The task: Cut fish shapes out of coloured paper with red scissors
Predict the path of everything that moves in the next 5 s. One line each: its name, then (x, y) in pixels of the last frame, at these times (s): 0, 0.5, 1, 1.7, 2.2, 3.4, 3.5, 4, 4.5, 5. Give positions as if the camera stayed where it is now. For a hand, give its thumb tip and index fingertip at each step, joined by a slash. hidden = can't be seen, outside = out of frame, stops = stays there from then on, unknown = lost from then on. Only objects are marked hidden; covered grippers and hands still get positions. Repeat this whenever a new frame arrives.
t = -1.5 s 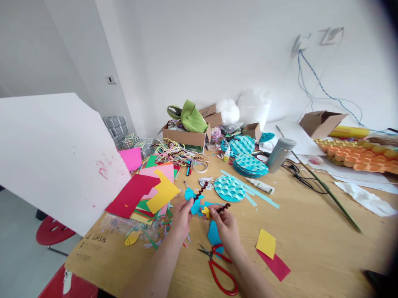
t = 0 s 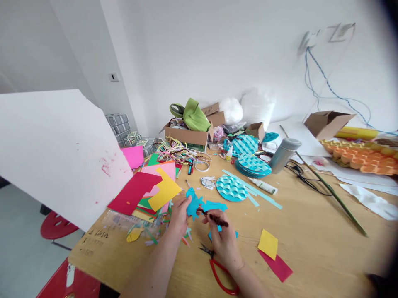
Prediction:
large blue paper fish: (194, 203) (200, 203) (203, 205) (214, 197) (218, 196) (213, 198) stops
small blue paper fish: hidden hidden hidden (196, 204) (197, 197) (192, 197) (190, 199) (192, 199) (192, 197) (189, 207)
yellow paper fish: (216, 224) (224, 227) (217, 228) (223, 223) stops
brown zigzag pipe cleaner: (211, 216) (230, 210) (224, 210) (235, 209) (240, 211) (234, 211) stops
brown zigzag pipe cleaner: (220, 222) (233, 213) (227, 213) (238, 211) (244, 214) (237, 213) stops
left hand: (194, 196)/(195, 202) (202, 204)/(204, 203) (209, 215)/(210, 202) (200, 207)/(197, 194) (197, 205)/(196, 207) (191, 197)/(188, 195) (186, 194)/(184, 193) (194, 207)/(196, 200) (190, 195)/(190, 196) (188, 203)/(188, 206)
right hand: (208, 217)/(207, 218) (219, 206)/(219, 208) (210, 208)/(211, 211) (221, 203)/(221, 205) (225, 203)/(225, 205) (219, 204)/(220, 207) stops

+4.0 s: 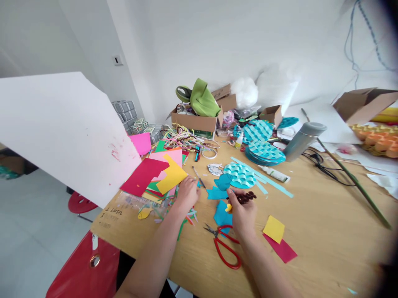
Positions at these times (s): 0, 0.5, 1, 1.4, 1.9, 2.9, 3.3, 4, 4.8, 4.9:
large blue paper fish: (223, 182) (223, 182) (221, 183) (215, 186) (207, 191) (215, 189) (216, 188) (208, 198) (211, 194) (213, 193)
small blue paper fish: (199, 185) (198, 182) (195, 192) (196, 198) hidden hidden hidden hidden hidden hidden
yellow paper fish: (229, 208) (229, 208) (228, 209) (226, 212) (217, 218) (227, 212) (230, 211) (218, 216) (223, 212) (227, 210)
brown zigzag pipe cleaner: (244, 196) (245, 195) (243, 196) (235, 196) (224, 198) (236, 193) (235, 193) (229, 201) (231, 195) (234, 193)
brown zigzag pipe cleaner: (248, 199) (248, 198) (247, 199) (238, 198) (226, 201) (238, 197) (237, 195) (231, 203) (232, 198) (236, 195)
left hand: (200, 192)/(203, 186) (197, 181)/(197, 181) (195, 188)/(194, 190) (198, 184)/(199, 185) (207, 186)/(207, 185) (203, 194)/(205, 191) (202, 194)/(200, 188) (199, 192)/(203, 195) (203, 195)/(205, 194) (202, 198)/(206, 189)
right hand: (229, 189)/(229, 192) (229, 189)/(229, 191) (228, 190)/(228, 192) (220, 192)/(220, 195) (211, 198)/(211, 200) (224, 190)/(223, 192) (223, 192)/(223, 192) (218, 199)/(214, 195) (218, 192)/(219, 196) (222, 190)/(221, 193)

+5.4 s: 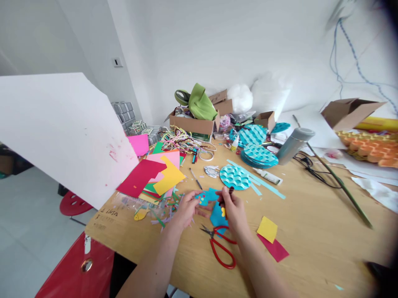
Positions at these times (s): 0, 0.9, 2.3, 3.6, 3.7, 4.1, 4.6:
large blue paper fish: (208, 196) (208, 196) (199, 193) hidden hidden hidden hidden
yellow paper fish: (223, 211) (225, 200) (193, 190) (194, 191) (194, 191) (197, 194) (196, 194)
brown zigzag pipe cleaner: (229, 192) (224, 189) (198, 207) (202, 235) stops
brown zigzag pipe cleaner: (223, 199) (227, 192) (200, 203) (209, 192) (208, 192) (210, 192) (218, 199)
left hand: (203, 200)/(205, 191) (204, 199)/(208, 198) (198, 192)/(200, 198) (197, 192)/(198, 202) (198, 192)/(198, 202) (200, 194)/(201, 203) (195, 189)/(195, 198)
right hand: (223, 188)/(216, 195) (232, 181)/(222, 182) (201, 198)/(201, 196) (198, 196)/(201, 202) (198, 197)/(201, 202) (201, 200)/(207, 205) (212, 205)/(214, 208)

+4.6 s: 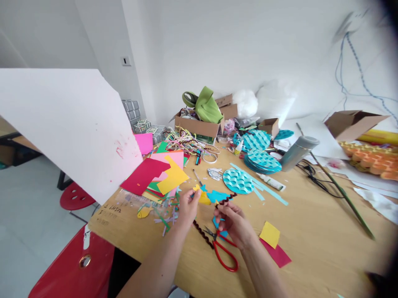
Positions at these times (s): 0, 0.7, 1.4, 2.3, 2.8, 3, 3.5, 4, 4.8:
large blue paper fish: hidden hidden hidden (184, 180) (175, 177) (174, 176) (178, 176) (193, 181) (236, 195)
yellow paper fish: (201, 195) (211, 200) (205, 197) (184, 188) (176, 184) (176, 184) (180, 183) (188, 187) (229, 198)
brown zigzag pipe cleaner: (203, 234) (203, 234) (203, 234) (203, 234) (203, 234) (203, 234) (203, 189) (198, 159) (198, 159)
brown zigzag pipe cleaner: (226, 200) (219, 196) (213, 189) (223, 194) (190, 160) stops
left hand: (200, 190)/(199, 199) (211, 203)/(211, 207) (204, 198)/(206, 202) (186, 184)/(186, 190) (174, 181)/(176, 183) (173, 181)/(176, 183) (178, 181)/(179, 181) (189, 185)/(182, 176) (189, 187)/(188, 187)
right hand: (218, 207)/(219, 209) (213, 206)/(217, 214) (208, 200)/(209, 204) (214, 203)/(218, 206) (195, 168)/(191, 172) (197, 208)/(200, 210) (200, 189)/(202, 194) (192, 192)/(197, 195) (232, 198)/(235, 197)

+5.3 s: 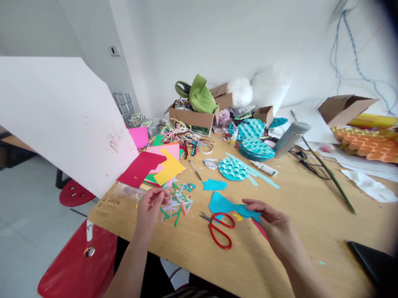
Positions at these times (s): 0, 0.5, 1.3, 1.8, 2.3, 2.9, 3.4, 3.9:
large blue paper fish: (248, 213) (313, 253) (311, 249) (334, 263) (315, 256) (320, 255) stops
yellow paper fish: (238, 217) hidden hidden (316, 255) stops
left hand: (165, 193)/(165, 192) (176, 199)/(174, 197) (202, 193)/(199, 190) (209, 186)/(207, 185) (207, 186)/(206, 184) (200, 184)/(201, 181) (171, 170)/(168, 166) (171, 175)/(171, 171)
right hand: (250, 211)/(248, 209) (334, 270)/(314, 250) (310, 258)/(310, 253) (355, 271)/(351, 283) (319, 265)/(322, 257) (232, 217)/(232, 219) (224, 227)/(223, 230) (223, 227)/(220, 225)

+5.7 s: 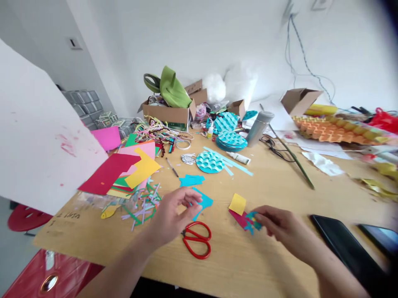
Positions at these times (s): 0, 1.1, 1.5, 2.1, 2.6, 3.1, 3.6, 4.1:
red scissors: (195, 238) (209, 208) (217, 183) (217, 186) (212, 190) (208, 198) (202, 208) (200, 206)
small blue paper fish: (252, 222) (263, 226) (267, 228) stops
left hand: (197, 208)/(198, 200) (180, 193)/(181, 182) (195, 197)/(192, 184) (191, 185)/(187, 184) (189, 179)/(187, 179) (192, 183)/(191, 184) stops
right hand: (251, 214)/(248, 220) (207, 203)/(204, 205) (215, 180)/(215, 183) (210, 182)/(214, 184) (203, 190)/(210, 188) (201, 191)/(202, 198) (195, 197)/(198, 214) (193, 199)/(198, 214)

